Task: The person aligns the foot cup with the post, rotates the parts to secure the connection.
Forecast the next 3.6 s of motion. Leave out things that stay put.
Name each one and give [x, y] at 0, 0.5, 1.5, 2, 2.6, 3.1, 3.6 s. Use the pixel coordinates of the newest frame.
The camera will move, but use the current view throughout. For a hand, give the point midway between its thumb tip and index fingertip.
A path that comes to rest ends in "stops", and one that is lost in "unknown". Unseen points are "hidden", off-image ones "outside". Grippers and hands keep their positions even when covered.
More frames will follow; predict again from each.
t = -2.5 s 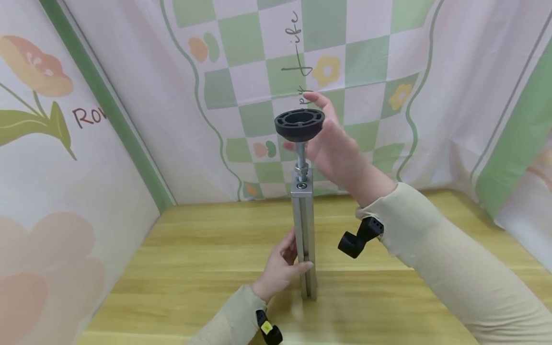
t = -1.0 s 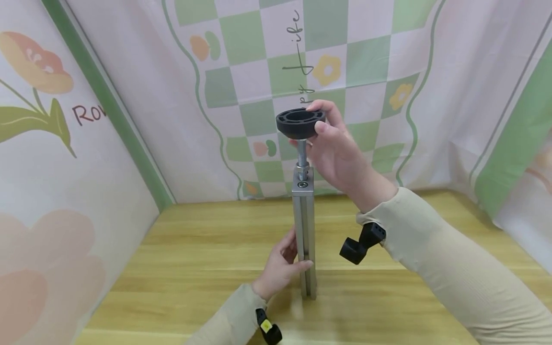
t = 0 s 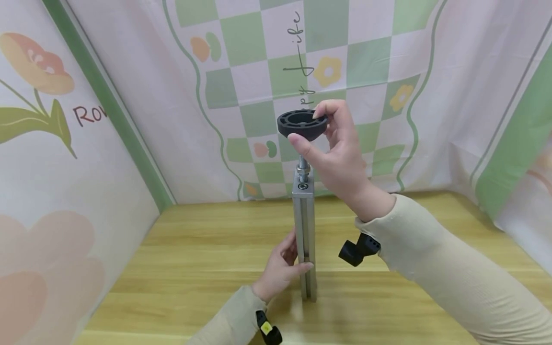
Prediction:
right hand: [314, 129] [316, 115] [317, 115] [318, 124] [314, 128] [329, 108] [319, 108]

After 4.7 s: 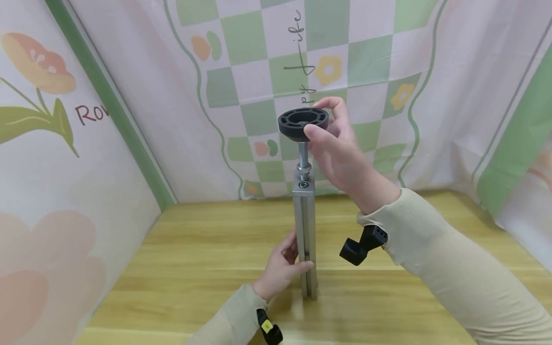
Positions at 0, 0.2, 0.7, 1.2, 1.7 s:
right hand: [323, 116] [323, 121] [320, 122] [323, 104] [315, 106]

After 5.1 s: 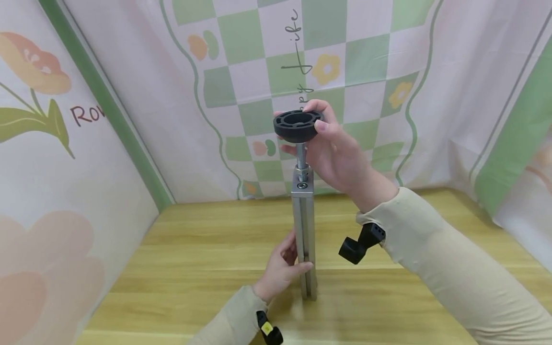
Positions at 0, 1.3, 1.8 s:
right hand: [321, 117] [312, 128] [314, 109]

